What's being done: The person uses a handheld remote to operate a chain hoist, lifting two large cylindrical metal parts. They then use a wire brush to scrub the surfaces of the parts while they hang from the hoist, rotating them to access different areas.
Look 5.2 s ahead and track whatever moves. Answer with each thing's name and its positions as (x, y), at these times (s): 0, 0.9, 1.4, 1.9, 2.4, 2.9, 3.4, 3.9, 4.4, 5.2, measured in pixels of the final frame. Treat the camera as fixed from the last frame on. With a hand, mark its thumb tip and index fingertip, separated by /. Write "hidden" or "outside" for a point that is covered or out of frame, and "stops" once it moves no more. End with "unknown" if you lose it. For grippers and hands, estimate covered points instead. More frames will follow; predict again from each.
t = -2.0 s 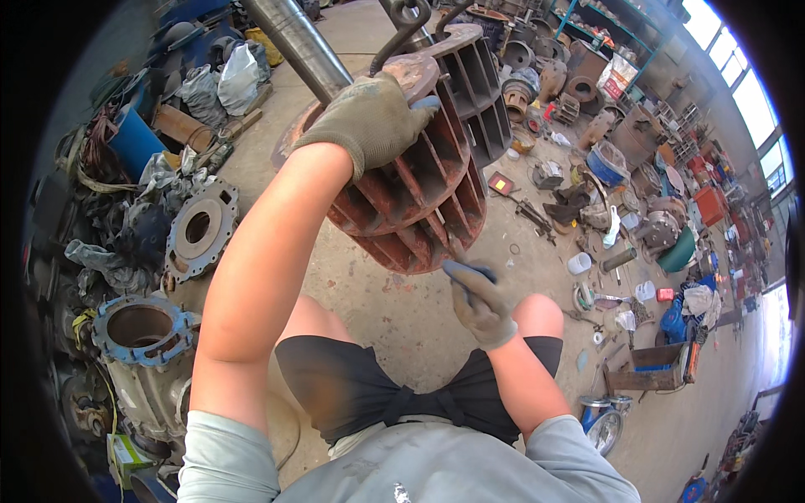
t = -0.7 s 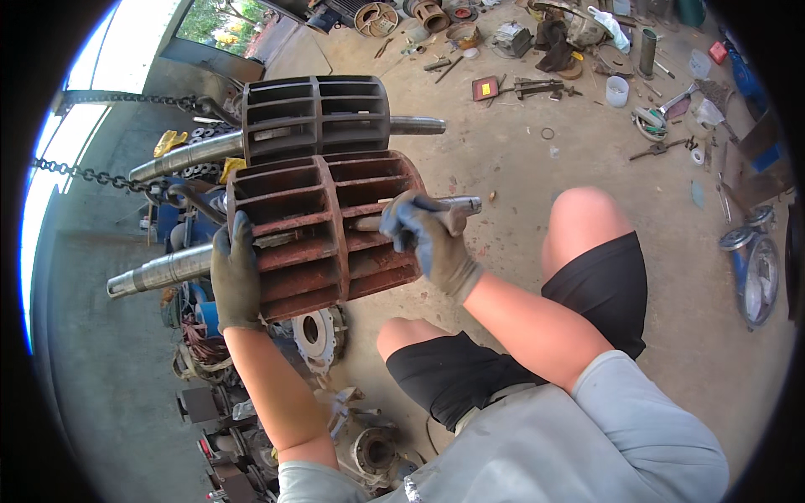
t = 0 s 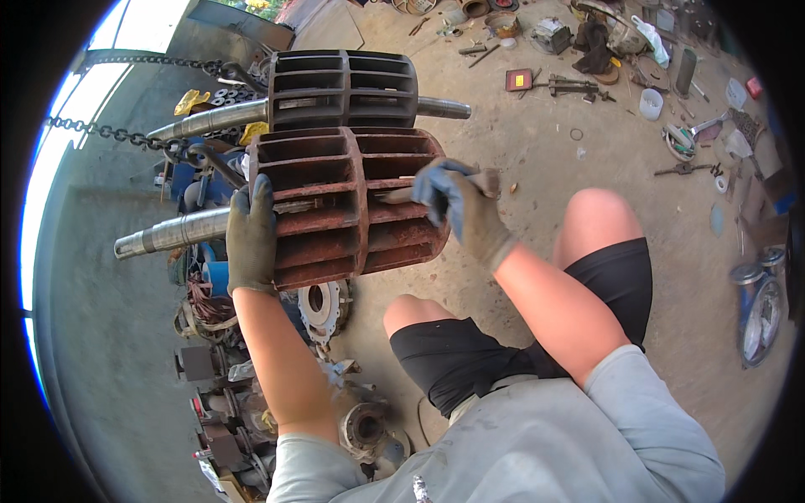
rusty red impeller on steel shaft: (346, 205) (359, 202) (352, 196) (346, 198) (342, 190) (333, 184) (333, 178) (339, 178) (350, 176) (375, 187)
steel chisel: (438, 190) (468, 229) (492, 207) (495, 200) (480, 194) (480, 183) (486, 167) (519, 187) (524, 193) (496, 224)
left hand: (261, 181)/(264, 181) (279, 171)/(279, 165) (295, 157)/(282, 171) (304, 140)/(282, 157) (316, 126)/(292, 148) (317, 117)/(283, 140) (321, 115)/(284, 136) (313, 119)/(287, 148) (315, 120)/(296, 145) (304, 151)/(296, 141)
right hand: (448, 161)/(442, 196) (486, 204)/(482, 240) (498, 189)/(491, 211) (497, 181)/(488, 195) (473, 175)/(467, 181) (465, 172)/(467, 173) (477, 159)/(479, 168) (512, 160)/(505, 181) (518, 170)/(504, 184) (506, 196)/(482, 223)

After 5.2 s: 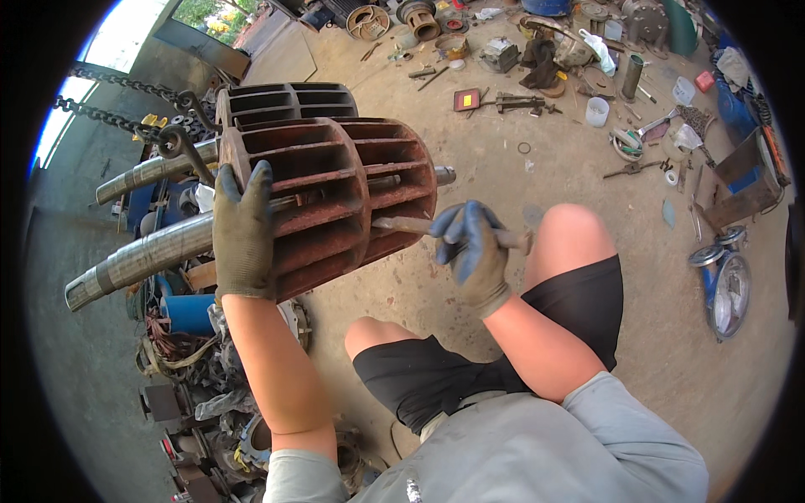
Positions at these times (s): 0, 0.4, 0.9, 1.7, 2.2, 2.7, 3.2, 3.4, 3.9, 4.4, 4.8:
rusty red impeller on steel shaft: (330, 201) (330, 199) (310, 190) (297, 184) (305, 185) (305, 189) (308, 188) (307, 191) (309, 195) (314, 199) (317, 193)
steel chisel: (450, 231) (447, 247) (405, 161) (379, 201) (415, 180) (355, 184) (325, 203) (339, 192) (346, 188) (385, 247) (420, 230)
left hand: (261, 164)/(253, 157) (261, 167)/(248, 159) (276, 157)/(242, 156) (275, 148)/(242, 154) (261, 170)/(242, 153) (242, 195)/(231, 174) (236, 204)/(228, 186) (235, 207)/(225, 189) (238, 242)/(245, 228) (253, 242)/(248, 226) (267, 231)/(260, 211)
right hand: (459, 203)/(437, 232) (470, 220)/(448, 253) (381, 120)/(381, 161) (367, 187)/(371, 194) (419, 134)/(405, 181) (372, 126)/(371, 183) (329, 151)/(328, 207) (324, 150)/(325, 207) (332, 157)/(326, 203) (395, 205)/(387, 258) (424, 187)/(402, 225)

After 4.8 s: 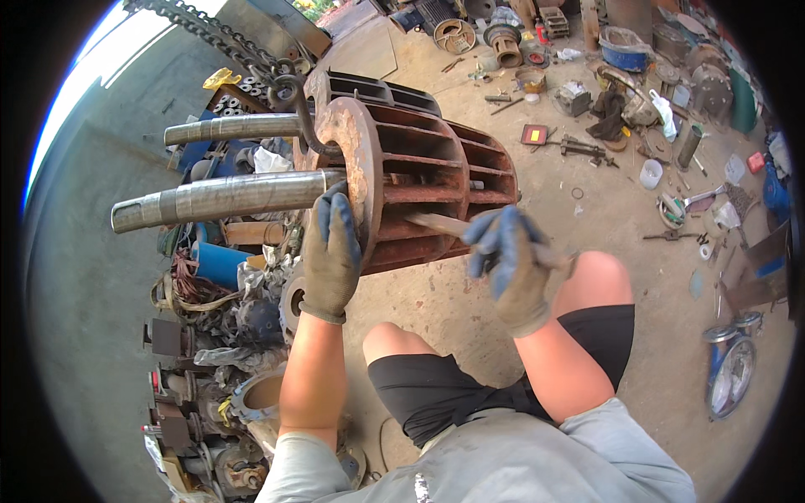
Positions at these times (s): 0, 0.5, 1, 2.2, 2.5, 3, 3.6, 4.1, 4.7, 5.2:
rusty red impeller on steel shaft: (405, 186) (391, 186) (374, 182) (372, 162) (366, 158) (378, 140) (401, 132) (409, 121) (413, 129) (406, 131)
steel chisel: (491, 240) (503, 228) (496, 223) (491, 206) (527, 226) (461, 216) (502, 229) (486, 221) (521, 182) (492, 180)
left hand: (354, 206)/(347, 186) (385, 202)/(368, 182) (398, 202)/(366, 170) (369, 193)/(369, 175) (383, 190)/(378, 171) (431, 173)/(409, 143) (454, 214)/(439, 165) (435, 202)/(415, 141) (404, 200)/(391, 150) (417, 192)/(385, 144)
right hand: (503, 206)/(476, 233) (528, 206)/(508, 229) (491, 206)/(481, 213) (503, 180)/(483, 202) (550, 215)/(526, 233) (445, 221)/(442, 212) (485, 222)/(486, 221) (477, 226)/(474, 217) (538, 162)/(518, 177) (508, 164)/(486, 178)

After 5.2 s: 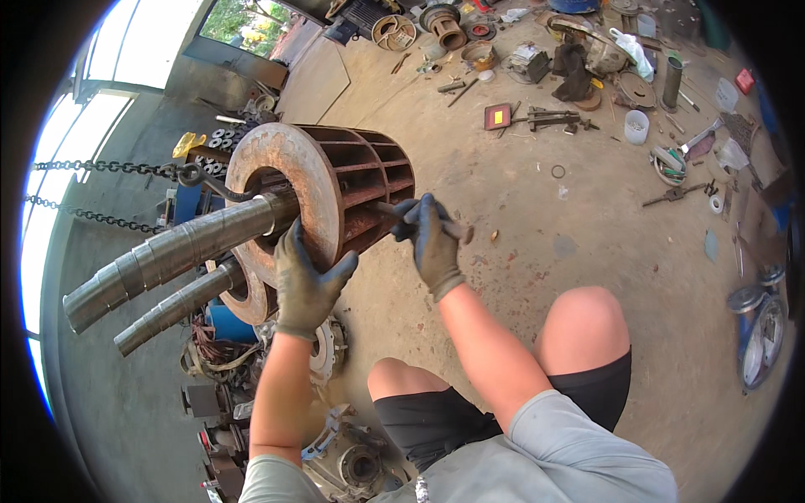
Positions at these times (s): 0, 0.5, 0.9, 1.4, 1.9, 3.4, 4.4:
rusty red impeller on steel shaft: (317, 201) (309, 199) (313, 200) (319, 199) (324, 196) (340, 212) (306, 221)
steel chisel: (425, 220) (453, 198) (414, 198) (427, 191) (441, 197) (422, 232) (413, 202)
left hand: (348, 260)/(300, 224) (349, 248)/(301, 223) (348, 253)/(301, 225) (347, 264)/(302, 231) (351, 272)/(306, 235) (335, 308)/(304, 265) (348, 285)/(302, 254)
right hand: (439, 196)/(419, 220) (465, 168)/(444, 196) (419, 165)/(406, 194) (432, 151)/(421, 183) (448, 162)/(436, 194) (441, 190)/(426, 238) (381, 175)/(387, 201)

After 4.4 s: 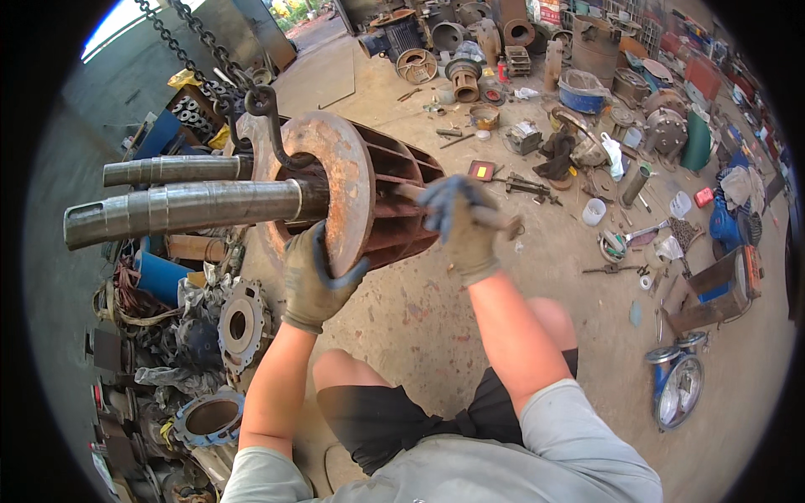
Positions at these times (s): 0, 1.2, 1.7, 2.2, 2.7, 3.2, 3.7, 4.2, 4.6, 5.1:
rusty red impeller on steel shaft: (346, 192) (333, 194) (335, 190) (343, 193) (351, 199) (344, 204) (363, 213) (370, 199) (363, 188) (355, 178)
steel chisel: (459, 210) (442, 241) (456, 198) (438, 230) (490, 270) (457, 272) (513, 265) (477, 305) (463, 264) (440, 228)
left hand: (361, 262)/(330, 219) (345, 266)/(314, 221) (343, 262)/(316, 220) (343, 267)/(317, 223) (351, 267)/(323, 220) (378, 269)/(336, 216) (349, 296)/(334, 234) (359, 277)/(341, 227) (374, 256)/(351, 212) (372, 241)/(347, 198)
right hand: (447, 182)/(434, 202) (425, 246)/(411, 243) (432, 207)/(418, 208) (422, 228)/(415, 231) (476, 261)/(466, 265) (442, 272)/(431, 266) (486, 251)/(481, 242) (471, 292)/(456, 287) (446, 259)/(442, 251) (428, 237)/(419, 224)

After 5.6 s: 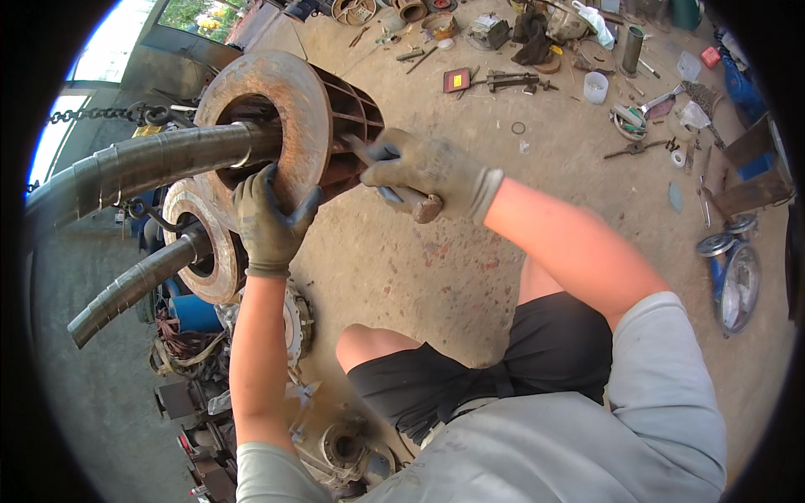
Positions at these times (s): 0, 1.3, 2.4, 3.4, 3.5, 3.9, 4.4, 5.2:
steel chisel: (390, 175) (383, 153) (415, 109) (402, 112) (414, 112) (374, 146) (410, 151) (399, 149)
left hand: (313, 190)/(272, 163) (296, 190)/(267, 164) (310, 195)/(273, 162) (314, 174)/(274, 149) (314, 172)/(274, 145) (313, 155)/(273, 135) (309, 151)/(272, 136) (303, 155)/(268, 139)
right hand: (390, 190)/(364, 176) (382, 160)/(368, 156) (426, 92)/(412, 93) (377, 124)/(372, 114) (397, 122)/(393, 117) (358, 155)/(350, 146) (395, 149)/(391, 139) (388, 140)/(384, 139)

